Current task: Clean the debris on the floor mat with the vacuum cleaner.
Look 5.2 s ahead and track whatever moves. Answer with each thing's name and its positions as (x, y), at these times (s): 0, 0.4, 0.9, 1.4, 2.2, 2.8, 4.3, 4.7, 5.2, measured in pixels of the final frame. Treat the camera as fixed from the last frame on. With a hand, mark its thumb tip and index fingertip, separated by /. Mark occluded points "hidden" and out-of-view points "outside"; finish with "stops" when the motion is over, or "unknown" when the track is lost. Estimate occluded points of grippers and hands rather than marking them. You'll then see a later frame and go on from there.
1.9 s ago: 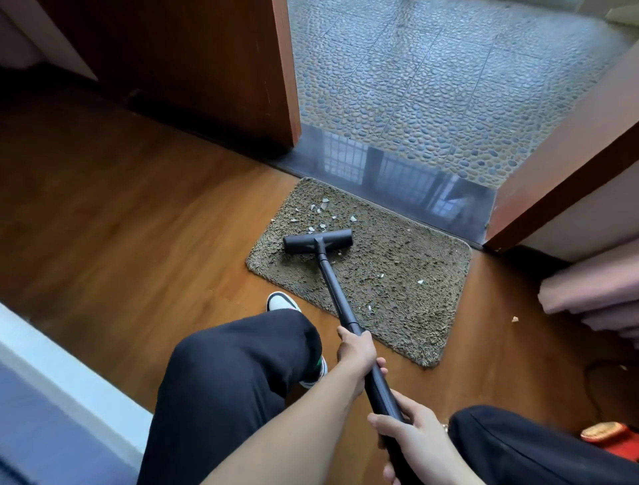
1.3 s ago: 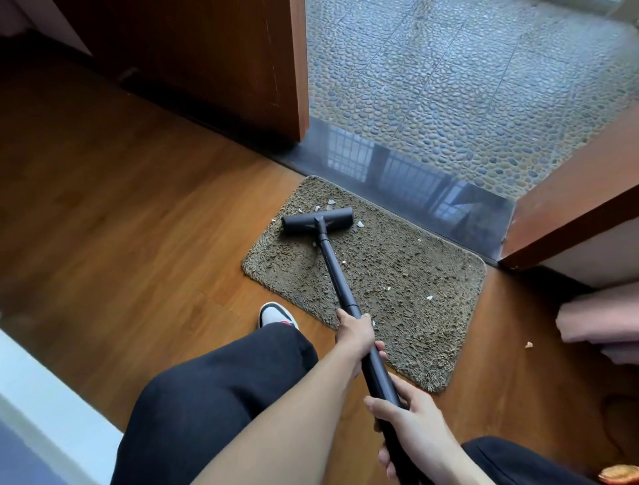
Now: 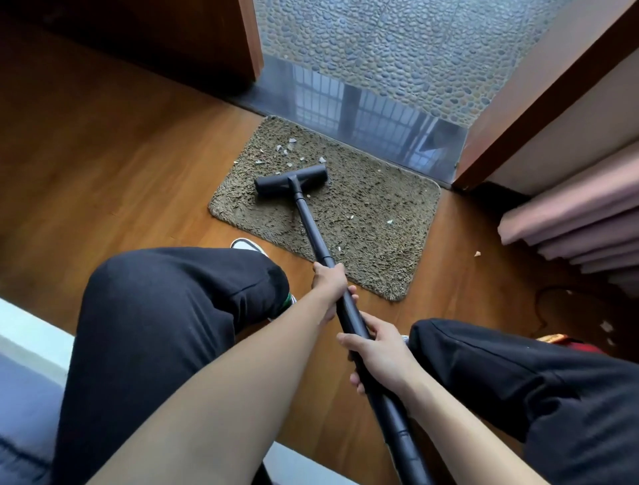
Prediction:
black vacuum wand with floor nozzle: (326, 262) (319, 231) (348, 290) (324, 269) (313, 254) (299, 256) (292, 252) (268, 228) (261, 206)
left hand: (339, 267)/(333, 269) (331, 237)/(329, 241) (361, 296)/(354, 297) (336, 275)/(331, 276) (326, 261)/(321, 262) (313, 260)/(309, 262) (309, 259)/(304, 262) (285, 234)/(281, 238) (278, 213)/(278, 217)
right hand: (339, 337)/(339, 312) (326, 293)/(330, 277) (369, 377)/(366, 343) (342, 348)/(338, 315) (330, 327)/(325, 302) (318, 329)/(312, 309) (308, 327)/(300, 299) (290, 290)/(283, 268) (282, 261)/(282, 252)

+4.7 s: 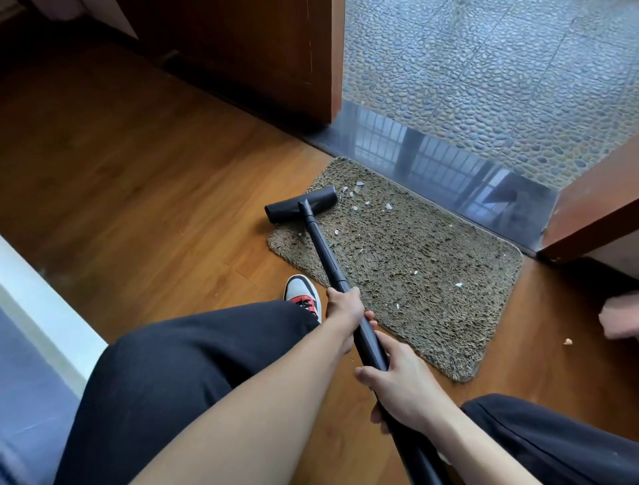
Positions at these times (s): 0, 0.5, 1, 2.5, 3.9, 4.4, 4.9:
black vacuum wand with floor nozzle: (339, 284) (335, 258) (365, 328) (392, 367) (366, 350) (334, 349) (348, 324)
left hand: (354, 291)/(346, 293) (349, 265)/(346, 269) (379, 334)/(373, 335) (405, 373)/(394, 369) (378, 355)/(373, 354) (348, 353)/(343, 351) (362, 330)/(355, 330)
right hand: (362, 370)/(356, 339) (354, 329)/(354, 318) (389, 445)/(380, 406) outside/(409, 458) (391, 478)/(382, 421) (362, 474)/(350, 416) (371, 435)/(362, 388)

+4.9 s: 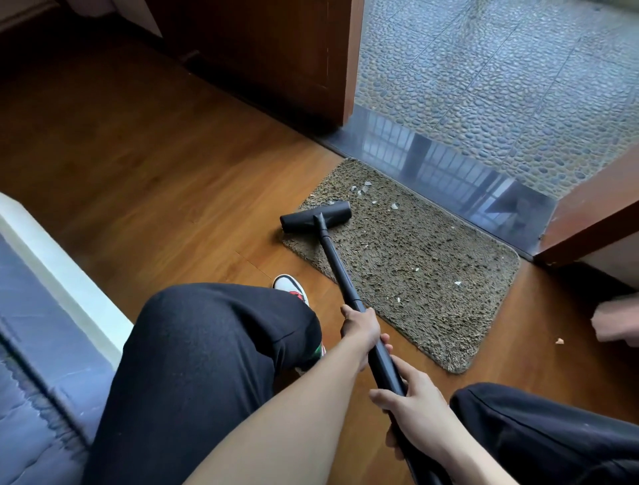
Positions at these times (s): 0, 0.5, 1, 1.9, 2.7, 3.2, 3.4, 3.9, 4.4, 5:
black vacuum wand with floor nozzle: (354, 303) (370, 292) (366, 259) (401, 299) (400, 236) (395, 252) (399, 287) (446, 319) (438, 274) (437, 301)
left hand: (366, 312)/(359, 312) (379, 301)/(369, 299) (376, 268)/(370, 270) (409, 309)/(400, 306) (409, 248)/(403, 249) (403, 263)/(397, 266) (408, 295)/(393, 292) (448, 331)/(443, 329) (443, 285)/(430, 278) (446, 314)/(439, 306)
right hand: (372, 394)/(366, 354) (385, 377)/(379, 349) (375, 327)/(375, 307) (413, 386)/(412, 351) (412, 296)/(413, 285) (411, 318)/(410, 303) (418, 368)/(418, 340) (455, 418)/(452, 389) (446, 342)/(445, 328) (450, 388)/(450, 366)

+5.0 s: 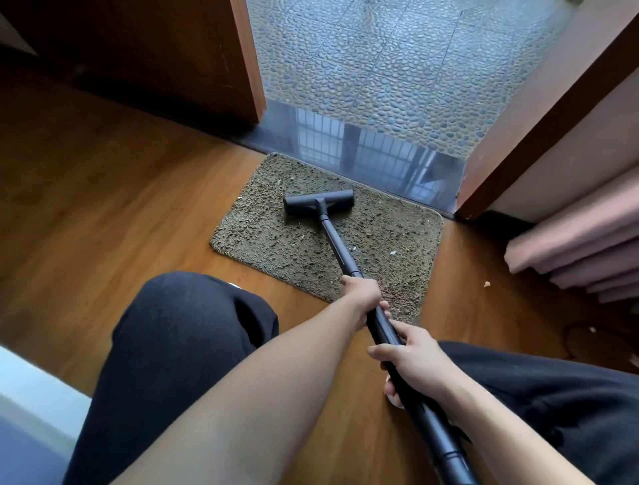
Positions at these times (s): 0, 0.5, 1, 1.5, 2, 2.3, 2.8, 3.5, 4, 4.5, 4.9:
black vacuum wand with floor nozzle: (353, 274) (336, 325) (299, 260) (300, 229) (314, 269) (315, 268) (301, 222) (321, 274) (307, 240) (300, 216) (304, 245)
left hand: (368, 283)/(362, 278) (350, 331)/(349, 332) (318, 268)/(314, 269) (317, 234)/(312, 239) (333, 272)/(333, 282) (333, 273)/(334, 282) (315, 225)/(320, 239) (333, 277)/(335, 286) (321, 245)/(323, 256) (311, 222)/(313, 232) (315, 250)/(317, 260)
right hand: (370, 351)/(369, 331) (354, 429)/(352, 397) (310, 328)/(314, 324) (309, 278)/(314, 280) (329, 344)/(331, 335) (331, 342)/(332, 333) (312, 276)/(318, 273) (337, 349)/(337, 341) (316, 303)/(319, 298) (305, 268)/(308, 266) (315, 309)/(317, 301)

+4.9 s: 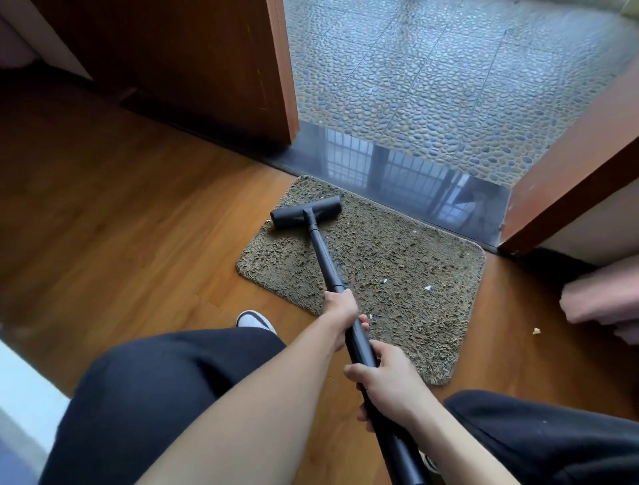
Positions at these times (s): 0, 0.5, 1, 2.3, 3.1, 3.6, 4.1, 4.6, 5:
black vacuum wand with floor nozzle: (336, 288) (321, 331) (298, 298) (358, 310) (339, 267) (349, 342) (337, 299) (324, 260) (328, 272)
left hand: (347, 291)/(348, 300) (330, 331)/(333, 341) (311, 299)/(314, 311) (373, 318)/(367, 318) (350, 276)/(346, 278) (363, 347)/(357, 345) (351, 307)/(340, 302) (338, 268)/(332, 270) (343, 279)/(341, 283)
right hand: (348, 370)/(350, 360) (340, 436)/(342, 425) (315, 376)/(318, 370) (376, 398)/(373, 384) (348, 333)/(348, 329) (366, 450)/(364, 439) (349, 383)/(348, 378) (331, 322)/(330, 319) (334, 341)/(336, 339)

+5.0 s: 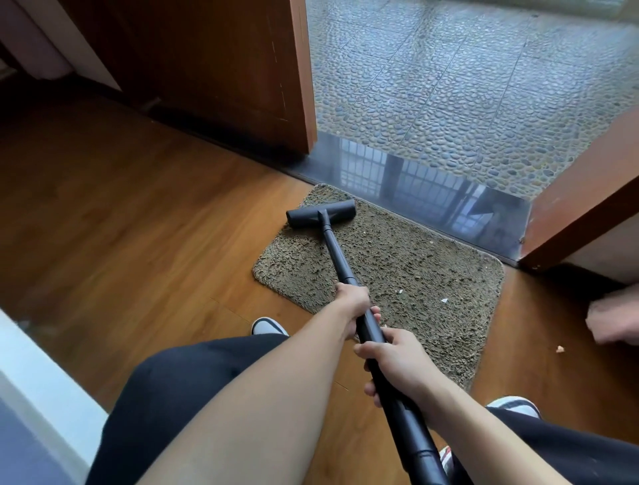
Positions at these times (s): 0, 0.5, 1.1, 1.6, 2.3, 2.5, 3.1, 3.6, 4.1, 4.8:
black vacuum wand with floor nozzle: (349, 282) (357, 330) (357, 273) (374, 258) (346, 225) (348, 217) (370, 265) (330, 226) (356, 279) (351, 217)
left hand: (363, 289)/(361, 293) (368, 335)/(354, 329) (375, 285)/(368, 286) (388, 271)/(382, 278) (360, 240)/(356, 247) (362, 233)/(357, 239) (388, 278)/(379, 286) (346, 241)/(341, 247) (374, 292)/(368, 299) (365, 235)/(359, 238)
right hand: (356, 352)/(358, 350) (365, 426)/(364, 415) (373, 342)/(372, 335) (402, 314)/(403, 311) (354, 261)/(358, 254) (356, 255)/(358, 249) (386, 324)/(392, 310) (341, 267)/(344, 263) (375, 341)/(383, 325) (348, 259)/(352, 255)

